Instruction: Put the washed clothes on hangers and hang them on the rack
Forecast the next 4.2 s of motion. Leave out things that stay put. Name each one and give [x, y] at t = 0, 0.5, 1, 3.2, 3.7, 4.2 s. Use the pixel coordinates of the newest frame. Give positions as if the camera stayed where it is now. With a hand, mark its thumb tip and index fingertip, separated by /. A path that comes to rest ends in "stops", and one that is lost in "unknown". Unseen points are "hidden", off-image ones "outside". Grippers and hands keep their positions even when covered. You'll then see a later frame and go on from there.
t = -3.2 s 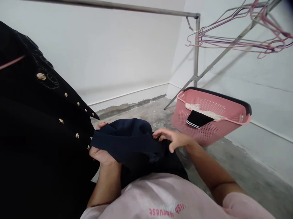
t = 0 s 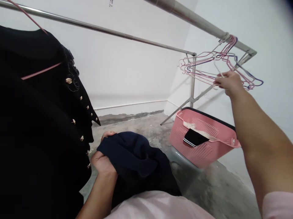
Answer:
navy blue jacket: [136, 161] [136, 165] [145, 150] [157, 126] [170, 108] [167, 109]
white wire hanger: [208, 67] [190, 61] [173, 123] [184, 145] [169, 132] [164, 133]
left hand: [105, 148]/[110, 134] [111, 146]/[113, 134] [136, 115]/[133, 109] [174, 151]/[175, 135] [158, 161]/[144, 140] [154, 145]/[141, 132]
right hand: [216, 80]/[218, 76] [205, 81]/[201, 81] [184, 146]/[179, 139] [167, 132]/[166, 131] [166, 122]/[167, 121] [160, 122]/[162, 121]

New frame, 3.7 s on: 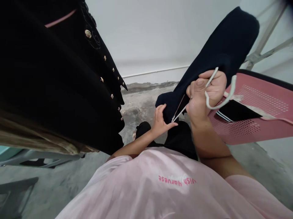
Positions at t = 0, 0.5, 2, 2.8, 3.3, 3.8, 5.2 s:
navy blue jacket: [213, 61] [207, 64] [183, 119] [175, 122] [173, 121] [174, 126] [130, 81]
white wire hanger: [201, 94] [197, 96] [201, 73] [196, 100] [191, 103] [191, 73] hidden
left hand: [179, 126]/[166, 105] [177, 112]/[164, 97] [165, 120]/[171, 117] [152, 82]/[149, 88] [140, 84]/[141, 88] [178, 117]/[174, 112] unknown
right hand: [201, 79]/[202, 79] [192, 79]/[195, 81] [188, 71]/[191, 79] [189, 101]/[186, 104] [182, 106]/[183, 106] [181, 71]/[187, 79] unknown

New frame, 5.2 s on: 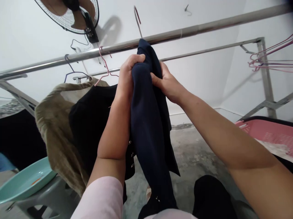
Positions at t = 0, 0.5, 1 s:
navy blue jacket: [151, 128] [153, 136] [152, 121]
white wire hanger: [141, 33] [146, 53] [142, 54]
right hand: [148, 72]/[148, 65] [151, 103]/[153, 91] [183, 173]/[183, 170]

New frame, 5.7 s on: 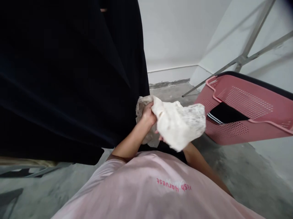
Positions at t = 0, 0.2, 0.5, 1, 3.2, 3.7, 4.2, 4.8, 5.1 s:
white lace underwear: [172, 122] [165, 116] [160, 119] [180, 123] [147, 141] [147, 140] [149, 133] [154, 127] [152, 123]
pink wire hanger: hidden hidden hidden hidden outside [249, 37] [190, 88] [191, 97] [165, 110]
right hand: [166, 130]/[162, 124] [171, 125]/[173, 111] [172, 122]/[176, 115] [198, 119]/[206, 118] outside unknown

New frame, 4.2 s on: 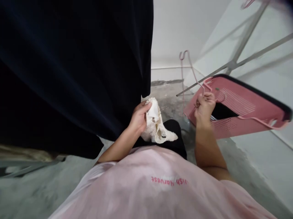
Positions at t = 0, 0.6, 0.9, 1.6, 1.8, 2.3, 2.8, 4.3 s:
white lace underwear: [157, 125] [161, 119] [159, 116] [171, 122] [171, 122] [173, 125] [174, 126] [187, 132]
pink wire hanger: [193, 85] [202, 90] [171, 104] [184, 112] [187, 110] [185, 117] [176, 117] [188, 106]
left hand: [154, 103]/[152, 103] [163, 106]/[161, 101] [154, 100]/[152, 97] [148, 105]/[150, 105] [141, 108]/[147, 105] [140, 109]/[148, 104] [151, 111]/[157, 103] [151, 99]/[149, 89]
right hand: [200, 94]/[204, 98] [238, 105]/[225, 99] [193, 108]/[187, 110] [202, 115]/[203, 112] [211, 116]/[208, 114] [201, 117]/[201, 114] [184, 118]/[182, 120] unknown

